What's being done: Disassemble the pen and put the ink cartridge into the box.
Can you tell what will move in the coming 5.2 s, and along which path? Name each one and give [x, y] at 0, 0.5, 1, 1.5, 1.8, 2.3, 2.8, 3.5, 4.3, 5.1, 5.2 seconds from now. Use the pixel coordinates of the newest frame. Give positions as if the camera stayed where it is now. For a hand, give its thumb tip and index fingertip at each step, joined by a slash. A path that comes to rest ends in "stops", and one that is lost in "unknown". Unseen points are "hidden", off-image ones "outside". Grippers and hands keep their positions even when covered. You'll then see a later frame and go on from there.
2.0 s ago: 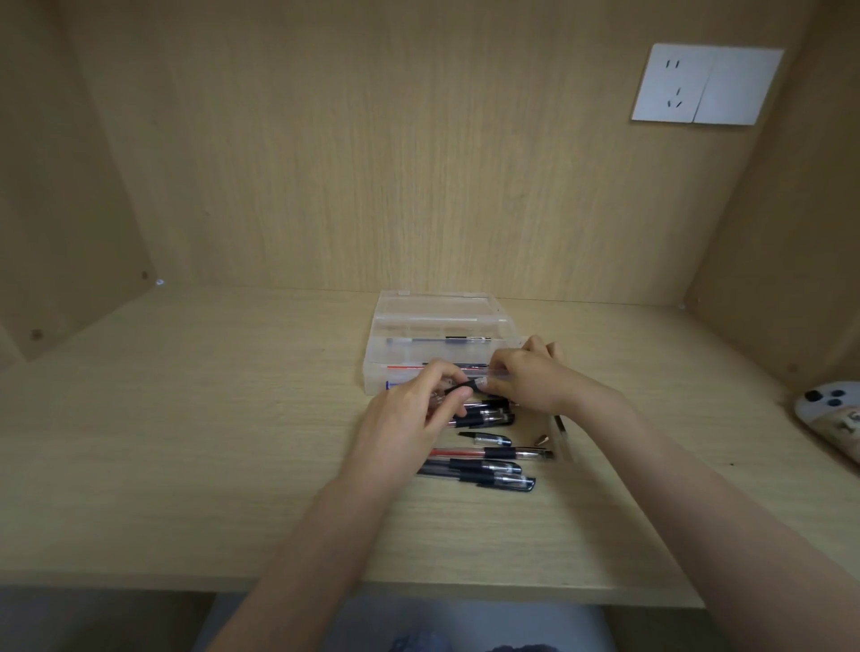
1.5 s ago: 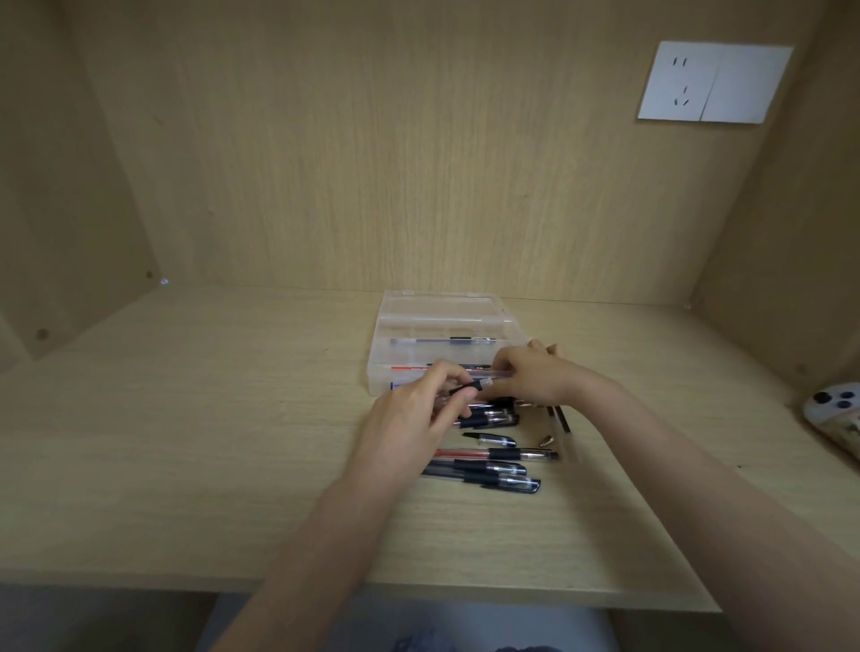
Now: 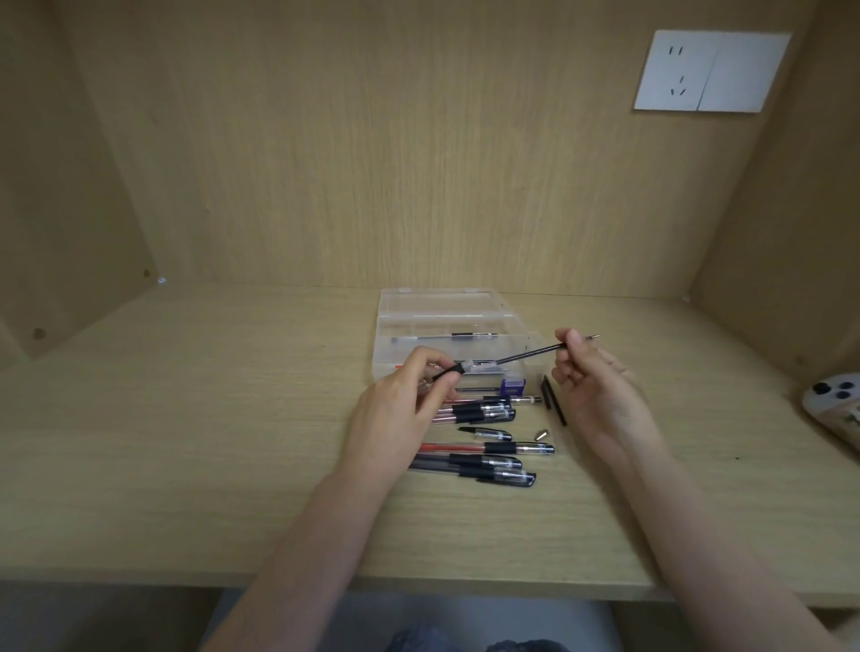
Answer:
clear pen with black grip: [443, 374] [448, 377] [447, 387] [449, 387] [444, 390] [445, 392] [447, 395] [450, 400] [450, 388] stops
black ink refill: [532, 352] [533, 350] [491, 371] hidden hidden hidden hidden hidden hidden hidden hidden
silver pen tip cone: [542, 434] [542, 434] [541, 436] [540, 437] [534, 378] [514, 371] [500, 383] [492, 397] [495, 378] stops
clear pen cap with black clip: [488, 433] [488, 433] [488, 433] [488, 433] [488, 433] [488, 433] [488, 433] [488, 433] [488, 433] [525, 368] [524, 368]
left hand: [457, 374]/[453, 369] [458, 377]/[455, 370] [468, 389]/[461, 375] [468, 388]/[463, 376] [471, 390]/[463, 377] [471, 393]/[465, 379] [474, 395]/[468, 380] [480, 401]/[476, 387] [471, 396]/[472, 375] [465, 389]/[475, 370] [466, 390]/[477, 371]
right hand: [568, 338]/[556, 333] [575, 335]/[558, 334] [506, 377]/[495, 381] [536, 439]/[522, 428] [537, 381]/[532, 379] [520, 372]/[518, 365] [505, 385]/[502, 375] [489, 396]/[491, 395] [507, 374]/[498, 404] [528, 372]/[524, 362] [527, 371]/[522, 361]

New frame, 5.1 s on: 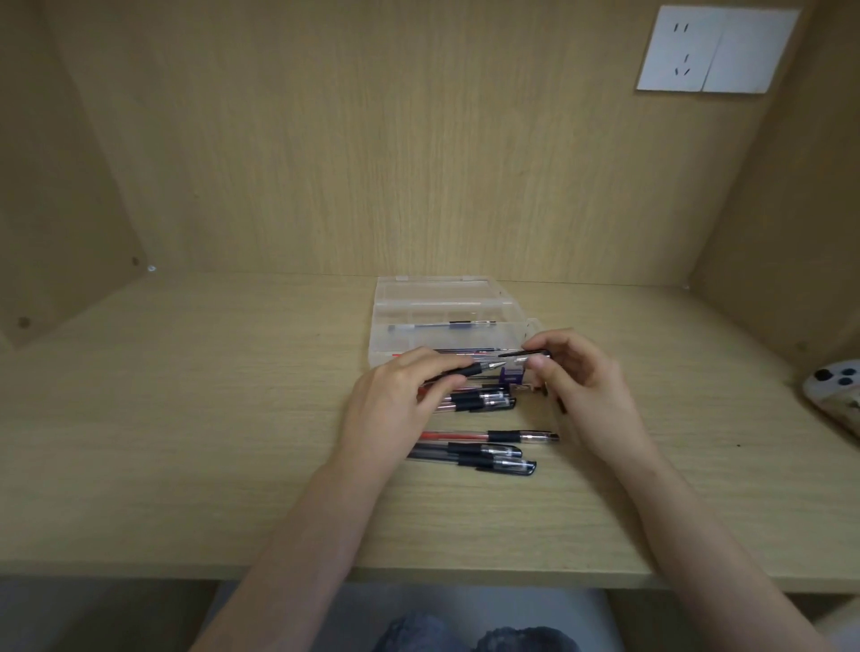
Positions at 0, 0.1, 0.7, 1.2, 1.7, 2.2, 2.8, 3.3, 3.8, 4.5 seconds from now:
clear pen with black grip: [445, 375] [445, 376] [463, 386] [443, 305] [451, 333] stops
clear pen cap with black clip: [525, 355] [524, 355] [504, 381] [472, 297] hidden hidden hidden hidden hidden hidden
clear gel pen with black grip: hidden hidden hidden [438, 409] [438, 409] [455, 406] [466, 386] stops
clear pen cap with black clip: hidden hidden hidden [498, 403] [498, 403] [498, 404] [505, 386] [501, 387] [497, 392] [497, 384]
left hand: [464, 377]/[475, 358] [466, 378]/[476, 359] [470, 396]/[477, 378] [436, 313]/[446, 300] [457, 307]/[467, 304] [472, 411]/[476, 391] [472, 383]/[476, 378] [491, 394]/[488, 378] [493, 397]/[501, 373] [491, 389]/[492, 376]
right hand: [528, 359]/[525, 350] [527, 359]/[522, 348] [499, 389]/[496, 378] [520, 352]/[499, 371] [525, 352]/[506, 380] [518, 356]/[502, 387] [486, 395]/[490, 383] [486, 394]/[490, 389] stops

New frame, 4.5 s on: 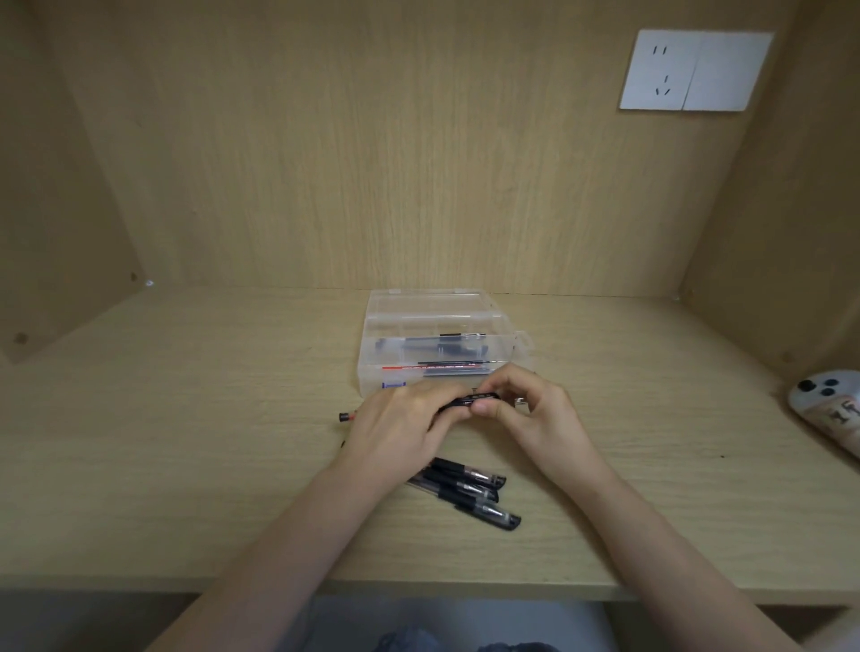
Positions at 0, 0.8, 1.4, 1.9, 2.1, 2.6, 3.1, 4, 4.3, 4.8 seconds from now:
clear gel pen with black grip: [447, 403] [448, 399] [447, 398] [407, 390] [409, 395] [426, 405] [426, 406] [424, 404] [438, 399] [432, 391]
clear pen cap with black clip: [481, 397] [483, 391] [486, 388] [464, 408] [450, 426] stops
silver pen tip cone: hidden hidden hidden [443, 382] [445, 389] [457, 405] [468, 402] [474, 398] [475, 395] [485, 385]
left hand: [474, 402]/[477, 389] [469, 396]/[468, 386] [468, 389]/[467, 379] [450, 395]/[434, 375] [437, 395]/[426, 378] [455, 411]/[447, 402] [453, 420]/[444, 393] [453, 408]/[442, 375] [443, 395]/[437, 393] [435, 389]/[431, 390]
right hand: [470, 406]/[477, 402] [471, 398]/[474, 394] [482, 389]/[482, 385] [461, 410]/[465, 410] [458, 414]/[455, 393] [458, 409]/[453, 400] [459, 412]/[460, 393] [465, 408]/[464, 396] [466, 406]/[466, 393] [474, 395]/[475, 383]

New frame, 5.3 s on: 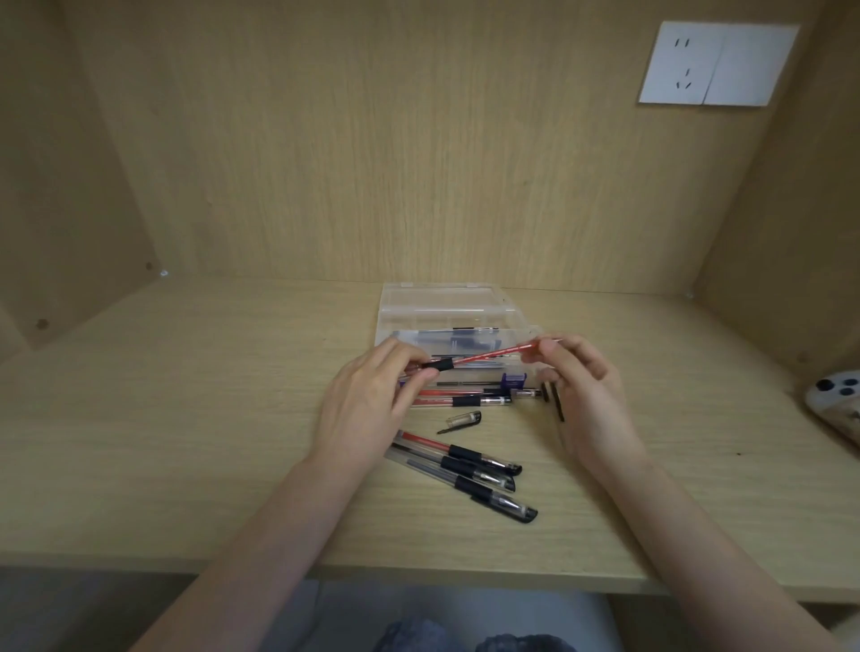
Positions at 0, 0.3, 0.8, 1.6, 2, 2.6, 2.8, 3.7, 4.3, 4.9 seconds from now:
red ink refill: [497, 352] [561, 361] [569, 402] [627, 405] [659, 407] [593, 385] [580, 412] hidden hidden [585, 429]
right hand: [541, 347]/[535, 342] [595, 329]/[593, 329] [574, 333]/[563, 334] [533, 346]/[533, 345] [495, 406]/[494, 387] [600, 393]/[594, 382] [574, 380]/[568, 375] [470, 355]/[484, 375] [466, 370]/[490, 368] [465, 359]/[476, 373]

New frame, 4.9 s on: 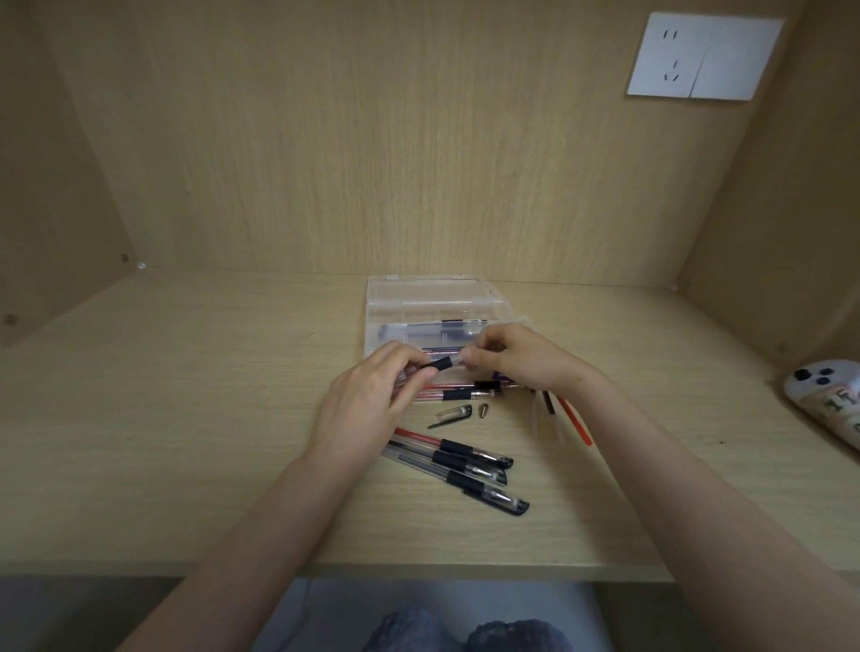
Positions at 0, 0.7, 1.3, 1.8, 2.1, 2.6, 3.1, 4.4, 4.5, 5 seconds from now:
silver pen tip cone: [484, 410] [484, 410] [484, 410] [484, 410] [484, 410] [484, 409] [495, 342] [467, 373] stops
black ink refill: [454, 352] [466, 344] [513, 329] [466, 350] hidden hidden hidden hidden hidden hidden
left hand: [432, 373]/[431, 369] [429, 360]/[427, 352] [425, 364]/[423, 355] [430, 371]/[427, 360] [431, 370]/[428, 360] [433, 374]/[431, 365] [433, 376]/[430, 366] [442, 388]/[435, 373] stops
right hand: [456, 353]/[467, 367] [481, 345]/[473, 339] [550, 310]/[529, 317] [474, 346]/[461, 372] [493, 397]/[481, 385] [484, 409]/[472, 398] [496, 349]/[491, 337] [461, 374]/[463, 363] [464, 366]/[464, 382] [487, 347]/[469, 368]

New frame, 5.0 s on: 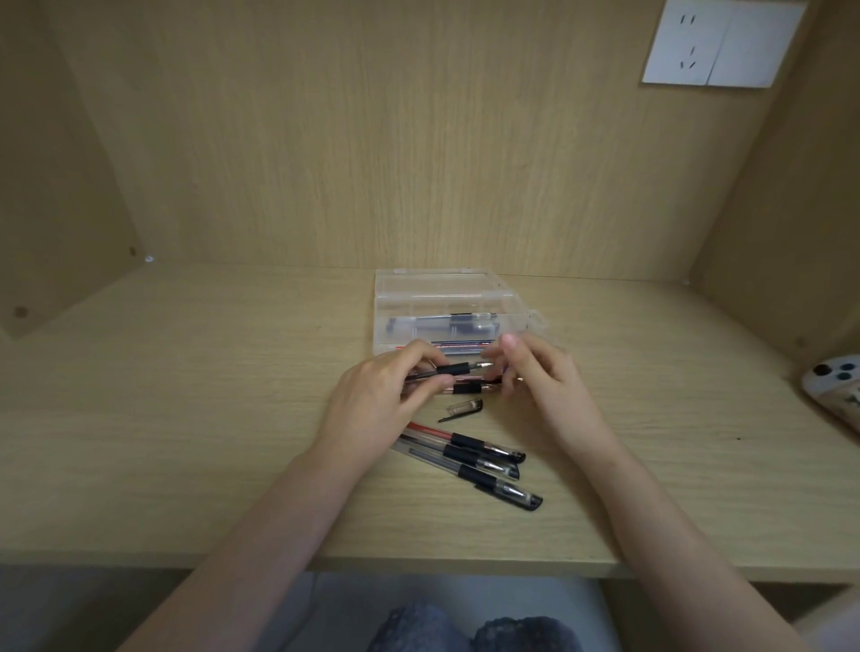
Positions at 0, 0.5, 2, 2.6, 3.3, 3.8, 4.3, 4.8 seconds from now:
clear gel pen with black grip: [435, 372] [436, 375] [433, 369] [439, 366] [457, 313] stops
clear pen cap with black clip: [462, 409] [462, 409] [490, 360] [482, 355] hidden hidden hidden hidden
red-ink pen with black grip: [447, 437] [447, 437] [447, 437] [447, 437] [447, 437] [447, 437] [450, 399] [442, 379]
left hand: [454, 381]/[446, 366] [454, 382]/[447, 369] [440, 376]/[446, 357] [439, 373]/[445, 358] [447, 298]/[455, 293] [461, 411]/[464, 381] [457, 410]/[462, 394] [480, 379]/[475, 367]
right hand: [499, 339]/[481, 361] [473, 366]/[475, 369] [486, 369]/[482, 355] [480, 362]/[476, 337] [480, 353]/[473, 385] [505, 337]/[489, 371] [501, 337]/[484, 370] [473, 366]/[470, 373]

